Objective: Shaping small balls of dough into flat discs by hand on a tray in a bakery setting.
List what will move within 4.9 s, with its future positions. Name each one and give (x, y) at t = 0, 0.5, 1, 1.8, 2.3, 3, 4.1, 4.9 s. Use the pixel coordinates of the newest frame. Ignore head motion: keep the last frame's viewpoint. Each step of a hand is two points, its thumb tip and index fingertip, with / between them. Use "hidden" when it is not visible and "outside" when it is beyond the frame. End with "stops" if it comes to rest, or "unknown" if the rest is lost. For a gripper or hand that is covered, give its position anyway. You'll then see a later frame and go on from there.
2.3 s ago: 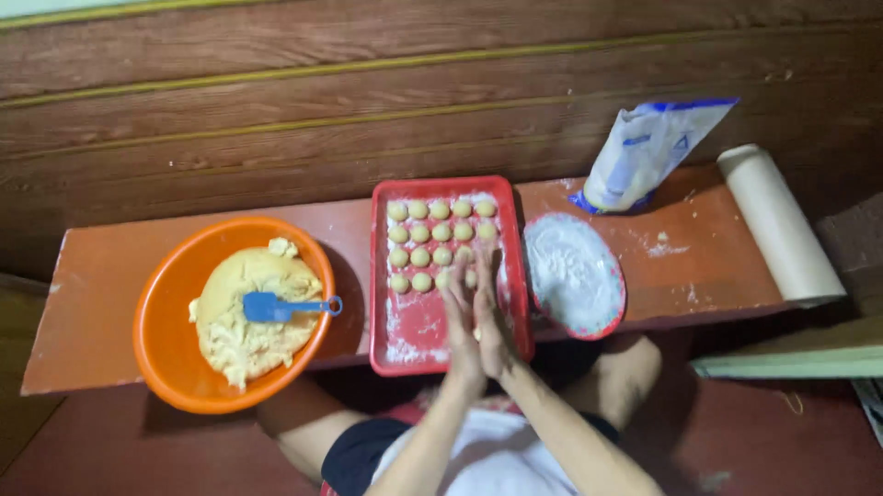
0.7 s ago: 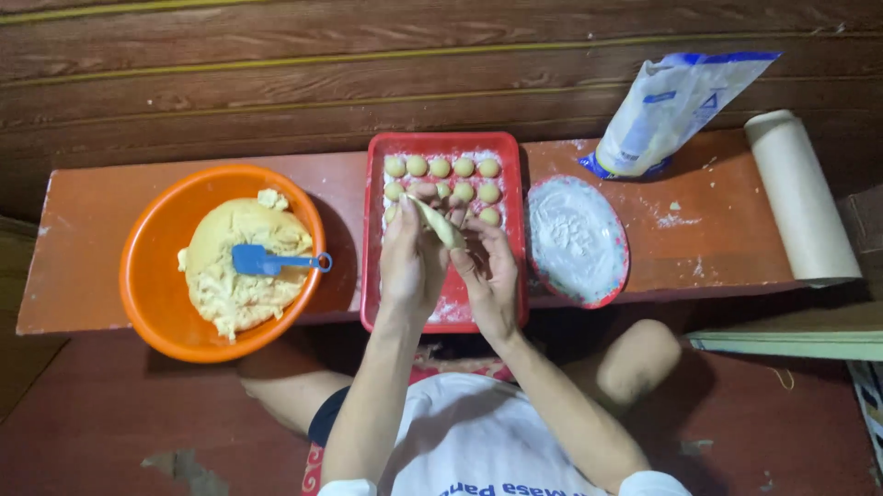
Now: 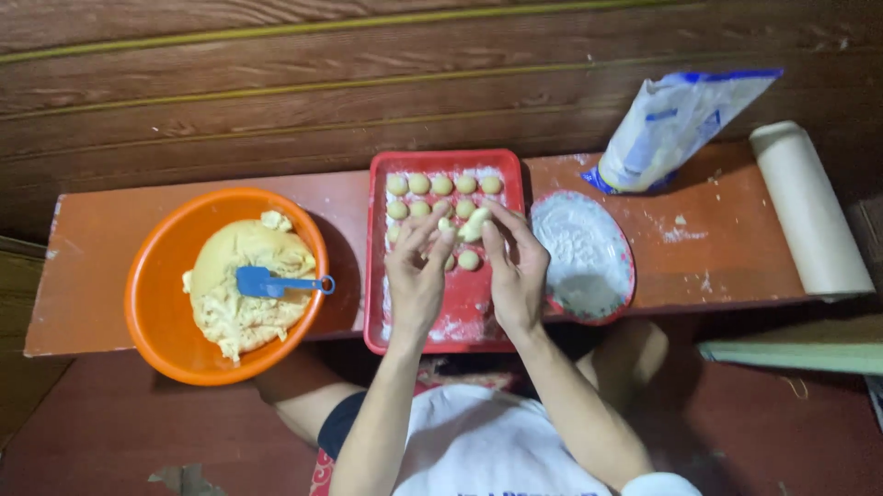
small piece of pale yellow dough: (473, 225) (443, 236) (443, 233) (439, 258) (496, 254) (472, 276) (416, 311) (428, 252)
left hand: (457, 232)/(446, 203) (431, 221)/(427, 211) (465, 251)/(440, 215) (436, 254)/(453, 246) (401, 248)/(461, 238) (447, 311)/(445, 201) (338, 283)/(355, 184) (443, 237)/(456, 232)
right hand: (483, 226)/(486, 201) (437, 258)/(448, 221) (451, 249)/(456, 214) (438, 293)/(452, 238) (495, 257)/(482, 236) (478, 315)/(462, 219) (436, 357)/(405, 244) (483, 223)/(486, 194)

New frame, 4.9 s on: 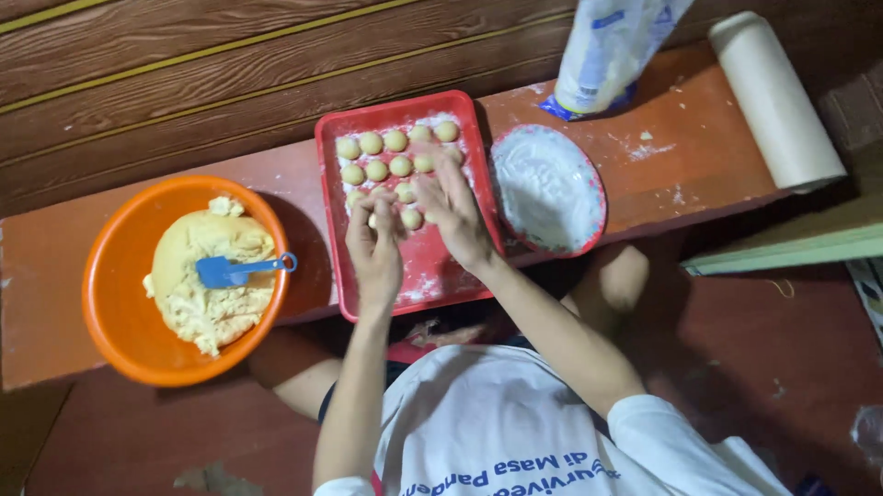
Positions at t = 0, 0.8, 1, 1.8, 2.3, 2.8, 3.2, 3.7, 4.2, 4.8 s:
small piece of pale yellow dough: (374, 220) (430, 258) (420, 257) (378, 250) (355, 253) (346, 250) (343, 252) (346, 257) (343, 257) (378, 252)
left hand: (382, 202)/(396, 194) (553, 219)/(554, 178) (466, 257)/(475, 206) (381, 260)/(372, 250) (363, 257)/(355, 249) (354, 253)/(346, 245) (349, 254)/(344, 244) (353, 259)/(348, 248) (350, 256)/(345, 249) (383, 259)/(374, 236)
right hand: (419, 180)/(419, 149) (572, 216)/(577, 188) (561, 203)/(547, 186) (513, 195)/(510, 192) (475, 201)/(477, 192) (415, 256)/(409, 247) (424, 252)/(417, 249) (394, 310)/(389, 307) (383, 315)/(391, 289) (428, 261)/(415, 229)

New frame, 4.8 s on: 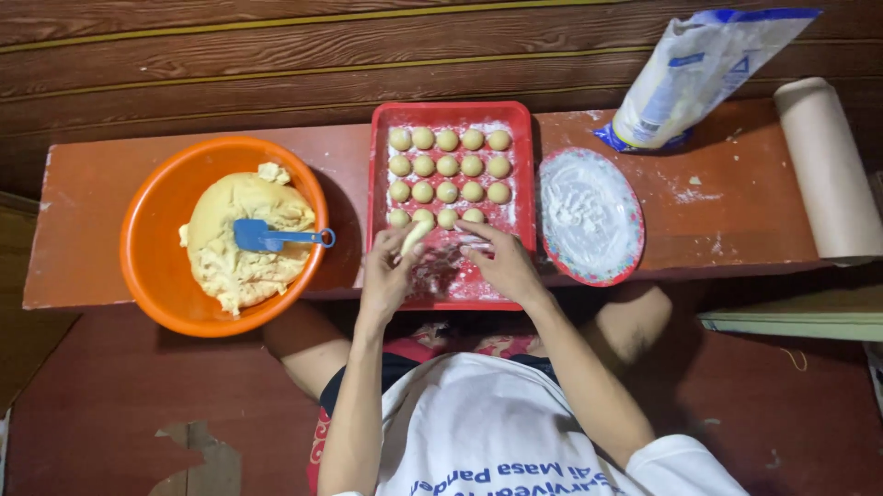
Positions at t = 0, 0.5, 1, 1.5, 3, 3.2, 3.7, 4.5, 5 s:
small piece of pale yellow dough: (415, 237) (446, 241) (448, 237) hidden hidden (443, 248) (447, 243) (452, 237) (429, 202)
left hand: (421, 244)/(414, 220) (443, 249)/(442, 231) (392, 208)/(416, 187) (467, 200)/(444, 175) (363, 206)/(375, 155) (406, 240)/(423, 184) (413, 217)/(433, 165) (483, 227)/(454, 172) (421, 188)/(409, 157)
right hand: (463, 256)/(456, 221) (454, 242)/(453, 231) (457, 242)/(453, 227) (470, 201)/(456, 163) (460, 179)/(453, 136) (456, 183)/(449, 134) (431, 180)/(442, 132) (486, 161)/(490, 142) (446, 231)/(434, 212)

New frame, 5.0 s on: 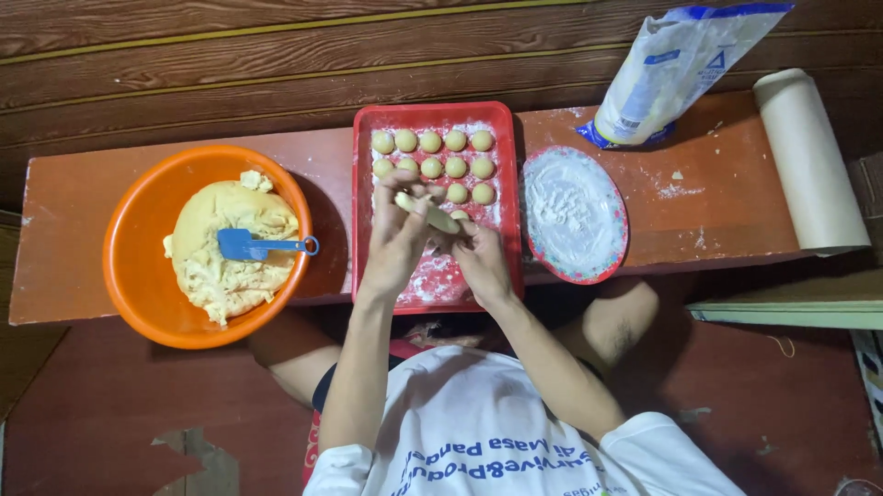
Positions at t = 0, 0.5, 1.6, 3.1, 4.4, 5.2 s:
small piece of pale yellow dough: (430, 214) (463, 225) (444, 240) (442, 239) hidden (424, 268)
left hand: (423, 200)/(411, 171) (467, 253)/(461, 203) (448, 241)/(443, 213) (441, 245)/(433, 225) (364, 232)/(392, 180) (333, 222)/(341, 156)
right hand: (447, 241)/(435, 223) (473, 227)/(471, 210) (443, 256)/(451, 214) (454, 234)/(450, 224) (404, 189)/(391, 130) (437, 228)/(414, 154)

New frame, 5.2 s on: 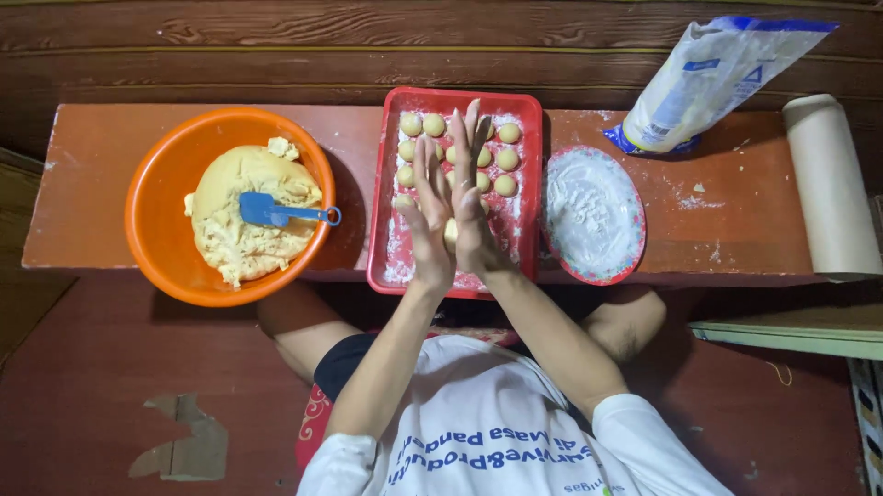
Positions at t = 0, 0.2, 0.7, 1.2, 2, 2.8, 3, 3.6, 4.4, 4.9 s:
small piece of pale yellow dough: (451, 233) (449, 229) (444, 223) (453, 202) (456, 248) (464, 246) (461, 245) (533, 202) (485, 217) (478, 196)
left hand: (364, 175)/(374, 110) (368, 178)/(378, 112) (404, 178)/(439, 171) (459, 198)/(466, 176) (452, 250)/(454, 238) (456, 252)/(450, 233) (459, 251)/(452, 234) (168, 222)/(154, 206) (253, 192)/(250, 171) (470, 199)/(465, 159)
right hand: (474, 189)/(453, 113) (445, 246)/(431, 153) (512, 169)/(499, 130) (459, 219)/(465, 194) (453, 259)/(454, 237) (457, 254)/(456, 237) (455, 253)/(452, 236) (517, 208)/(522, 187) (477, 229)/(490, 184) (475, 222)/(479, 166)

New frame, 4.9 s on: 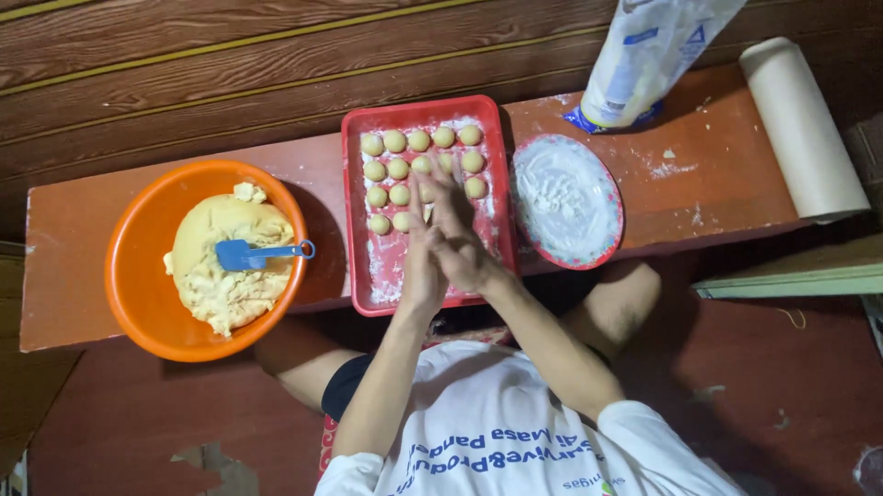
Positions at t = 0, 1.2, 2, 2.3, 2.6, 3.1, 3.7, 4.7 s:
small piece of pale yellow dough: (428, 214) (389, 268) (410, 258) (417, 255) (389, 248) (397, 254) (439, 271) (440, 274)
left hand: (422, 217)/(415, 178) (280, 246)/(333, 163) (352, 259)/(352, 210) (404, 216)/(412, 196) (322, 220)/(365, 185) (341, 220)/(391, 193) (382, 250)/(374, 239) (387, 251)/(387, 250)
right hand: (423, 241)/(421, 185) (379, 286)/(324, 209) (359, 331)/(322, 262) (425, 193)/(413, 170) (391, 263)/(387, 235) (395, 262)/(393, 239) (441, 282)/(437, 262) (439, 281)/(457, 264)

